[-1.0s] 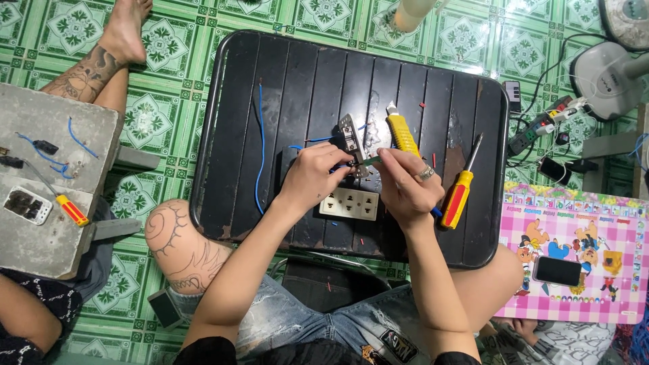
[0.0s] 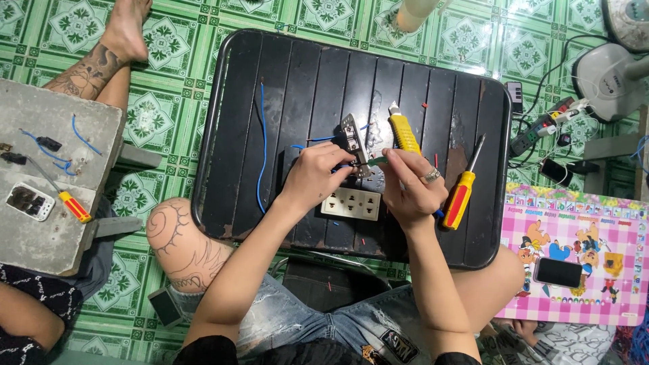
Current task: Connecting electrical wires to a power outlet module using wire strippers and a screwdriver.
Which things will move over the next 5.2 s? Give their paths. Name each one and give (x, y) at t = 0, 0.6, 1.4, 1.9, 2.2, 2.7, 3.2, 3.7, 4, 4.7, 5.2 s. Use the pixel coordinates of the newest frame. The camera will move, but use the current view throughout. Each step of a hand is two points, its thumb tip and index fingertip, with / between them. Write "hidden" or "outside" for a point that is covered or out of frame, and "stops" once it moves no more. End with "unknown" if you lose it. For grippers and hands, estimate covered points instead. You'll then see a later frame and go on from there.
small green screwdriver: (375, 161) (371, 162) (373, 163) (374, 164) (372, 163) (368, 160) (367, 164) (368, 158) (362, 160) (377, 164) (360, 163)
right hand: (383, 157)/(386, 152) (378, 156)/(372, 155) (378, 162)/(380, 158) (383, 161)/(376, 161) (379, 157)/(374, 156) (371, 155)/(373, 153) (374, 158)/(374, 162) (370, 162)/(371, 157) (365, 163)/(362, 163) (368, 160)/(382, 157) (361, 165)/(359, 166)

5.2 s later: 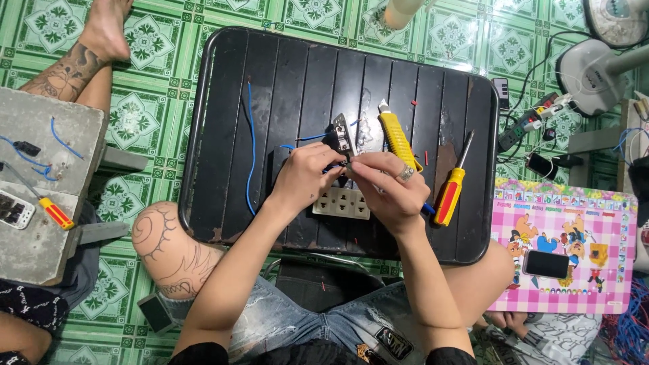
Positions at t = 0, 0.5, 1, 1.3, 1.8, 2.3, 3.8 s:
small green screwdriver: (350, 162) (362, 166) (364, 174) (360, 162) (358, 163) (359, 160) hidden
right hand: (351, 164)/(349, 165) (356, 165)/(367, 164) (349, 165)/(367, 172) (356, 158)/(357, 150) (361, 156)/(360, 153) (364, 151)/(366, 150) (352, 155)/(348, 152)

